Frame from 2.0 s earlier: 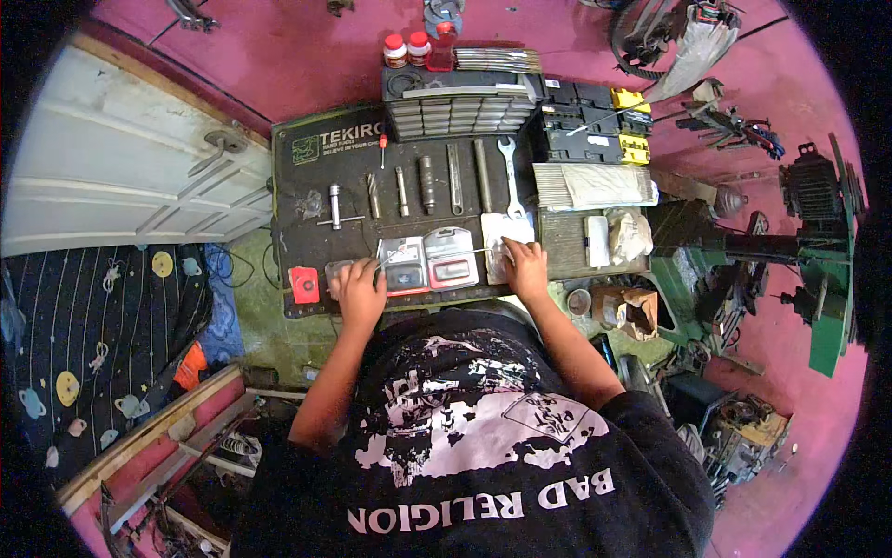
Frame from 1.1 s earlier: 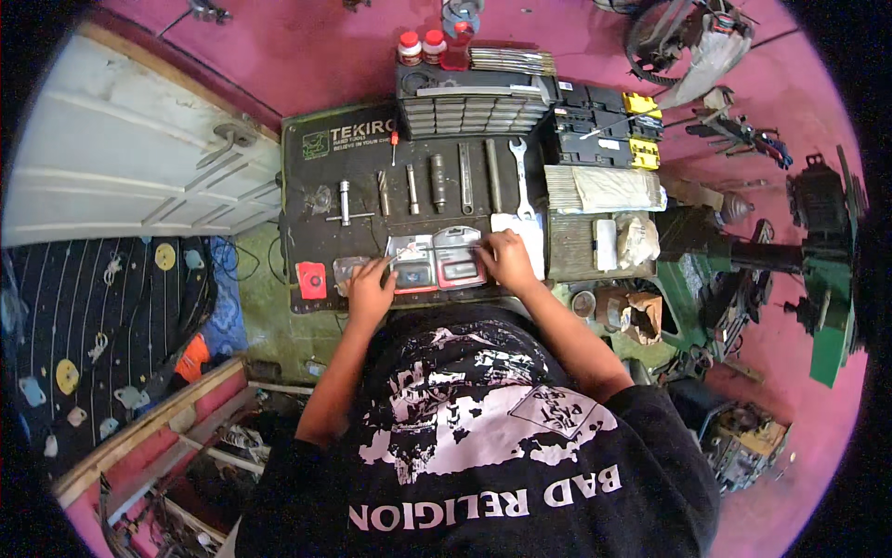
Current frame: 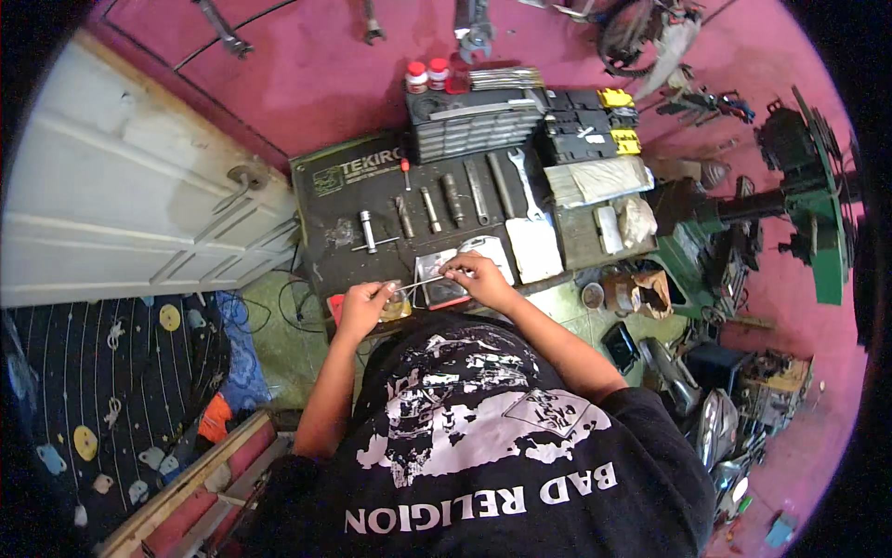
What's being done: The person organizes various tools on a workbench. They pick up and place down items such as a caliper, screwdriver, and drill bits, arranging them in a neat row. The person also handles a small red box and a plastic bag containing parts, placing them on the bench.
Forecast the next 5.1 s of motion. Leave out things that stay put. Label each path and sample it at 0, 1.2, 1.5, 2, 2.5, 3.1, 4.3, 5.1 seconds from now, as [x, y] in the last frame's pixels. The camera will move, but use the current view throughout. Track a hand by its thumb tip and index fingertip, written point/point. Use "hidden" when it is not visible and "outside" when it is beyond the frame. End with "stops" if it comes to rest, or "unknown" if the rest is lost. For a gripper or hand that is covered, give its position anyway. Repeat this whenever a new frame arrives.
thin metal rod: [422, 282] [372, 267] [355, 201] [352, 188] [351, 187] [347, 162] [355, 154] [355, 154]
left hand: [393, 287]/[392, 293] [348, 279]/[349, 275] [332, 215]/[334, 213] [331, 199]/[331, 187] [329, 199]/[332, 197] [324, 168]/[327, 168] [402, 312]/[399, 292] [424, 222]/[415, 193]
right hand: [447, 276]/[444, 270] [408, 273]/[405, 263] [388, 200]/[387, 195] [386, 188]/[379, 178] [383, 185]/[374, 181] [377, 163]/[373, 156] [450, 299]/[440, 282] [504, 201]/[507, 173]

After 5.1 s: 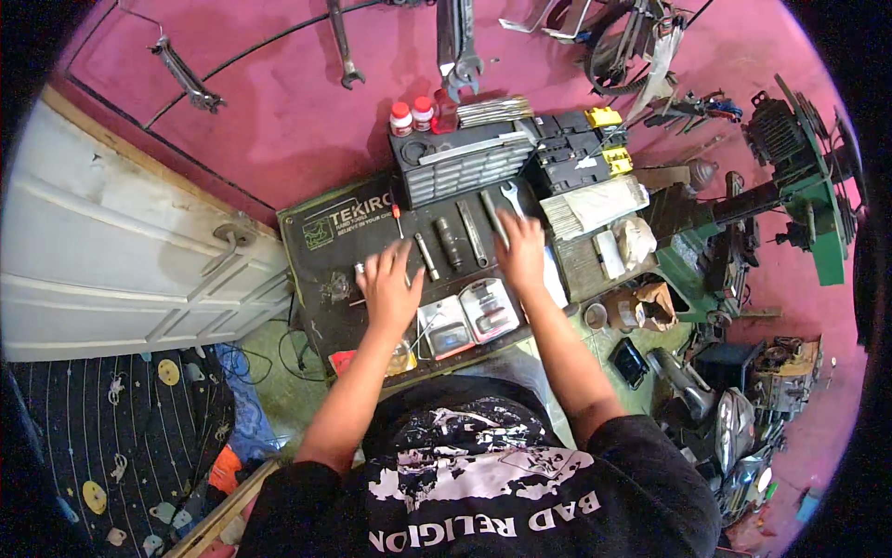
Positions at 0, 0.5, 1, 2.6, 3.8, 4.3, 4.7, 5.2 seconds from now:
steel vernier caliper: [474, 145] [473, 150] [429, 293] [414, 328] stops
thin metal rod: [344, 205] [344, 205] [344, 205] [342, 231] [519, 244] [496, 147] stops
left hand: [421, 272]/[408, 243] [453, 164]/[452, 151] [409, 305]/[412, 292] [324, 242]/[324, 238] [480, 265]/[479, 261] [460, 159]/[459, 159] [455, 150]/[455, 150] [460, 159]/[457, 154]
right hand: [501, 240]/[502, 210] [506, 153]/[491, 140] [459, 296]/[452, 286] [368, 227]/[367, 222] [561, 237]/[552, 217] [528, 138]/[528, 134] [515, 132]/[513, 131] [527, 139]/[525, 137]

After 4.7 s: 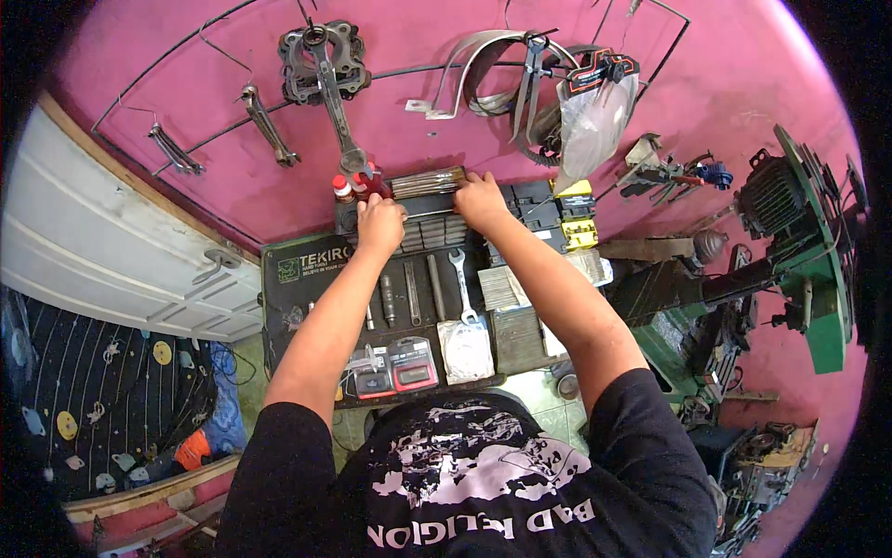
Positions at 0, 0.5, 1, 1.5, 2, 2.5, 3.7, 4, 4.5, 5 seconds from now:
steel vernier caliper: [354, 364] [354, 364] [354, 364] [354, 364] [345, 365] [343, 364] [311, 359] stops
left hand: [401, 216]/[403, 216] [403, 225]/[403, 220] [408, 233]/[408, 214] [363, 331]/[344, 306] [327, 373]/[321, 358] [335, 374]/[336, 363] [357, 394]/[358, 384] [353, 390]/[352, 385] [337, 375]/[340, 369] [352, 356]/[357, 354]
right hand: [462, 202]/[464, 200] [470, 210]/[472, 208] [478, 210]/[480, 208] [453, 316]/[441, 301] [391, 368]/[384, 357] [380, 353]/[379, 347] [368, 355]/[367, 353] [368, 354]/[364, 348] [377, 346]/[373, 340] [366, 364]/[364, 358]

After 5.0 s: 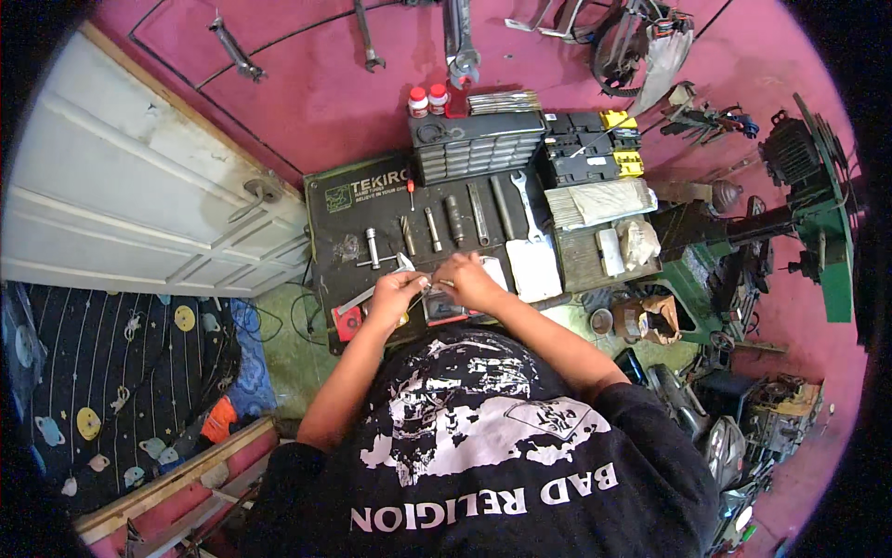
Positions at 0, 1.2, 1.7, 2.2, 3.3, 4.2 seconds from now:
thin metal rod: [431, 286] [504, 127] [511, 132] [511, 134] [485, 135] [485, 135]
left hand: [424, 280]/[427, 278] [485, 130]/[482, 129] [488, 139]/[487, 135] [483, 141]/[486, 136] [457, 249]/[449, 221] [390, 332]/[378, 299]
right hand: [439, 287]/[436, 281] [524, 124]/[516, 123] [537, 134]/[527, 129] [537, 132]/[531, 132] [508, 207]/[506, 202] [406, 316]/[395, 294]

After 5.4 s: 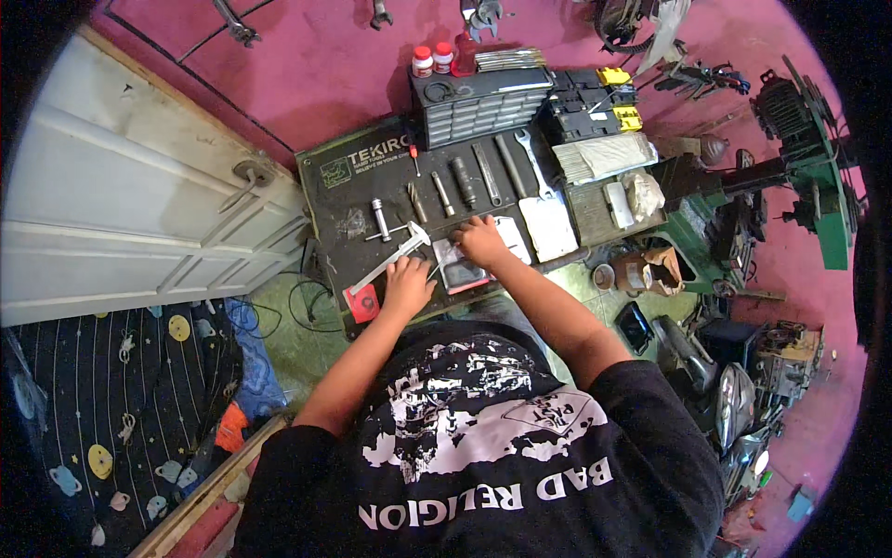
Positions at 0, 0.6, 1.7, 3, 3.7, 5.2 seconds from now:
thin metal rod: [438, 265] [442, 246] [508, 88] [513, 91] [516, 91] [501, 90]
left hand: [432, 284]/[427, 264] [434, 261]/[429, 259] [490, 89]/[486, 86] [491, 100]/[496, 93] [495, 97]/[496, 93] [479, 242]/[472, 242]
right hand: [461, 246]/[458, 240] [460, 236]/[462, 227] [530, 83]/[525, 85] [532, 92]/[534, 89] [540, 90]/[539, 90] [511, 249]/[513, 245]

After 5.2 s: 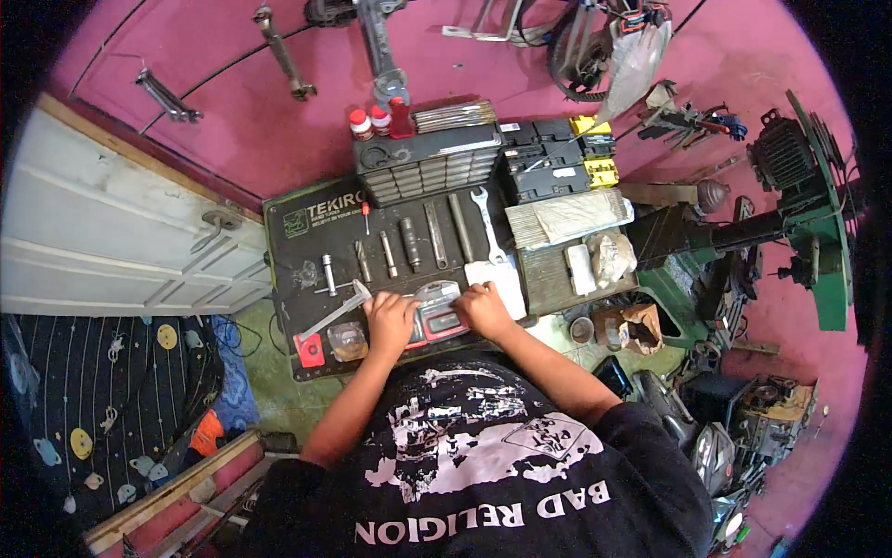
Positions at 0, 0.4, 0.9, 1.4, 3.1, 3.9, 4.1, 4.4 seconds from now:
steel vernier caliper: [334, 315] [334, 315] [334, 315] [333, 316] [374, 300] [476, 301] [480, 303] [500, 284]
left hand: [419, 305]/[412, 304] [356, 344]/[353, 343] [326, 354]/[324, 351] [324, 340]/[319, 330] [303, 279]/[310, 283] [431, 341]/[426, 342] [450, 341]/[444, 338] [468, 336]/[464, 334]
right hand: [456, 311]/[460, 306] [435, 332]/[437, 326] [414, 345]/[416, 340] [373, 314]/[365, 304] [440, 313]/[433, 294] [512, 262]/[507, 247] [496, 278]/[491, 258] [473, 308]/[467, 294]

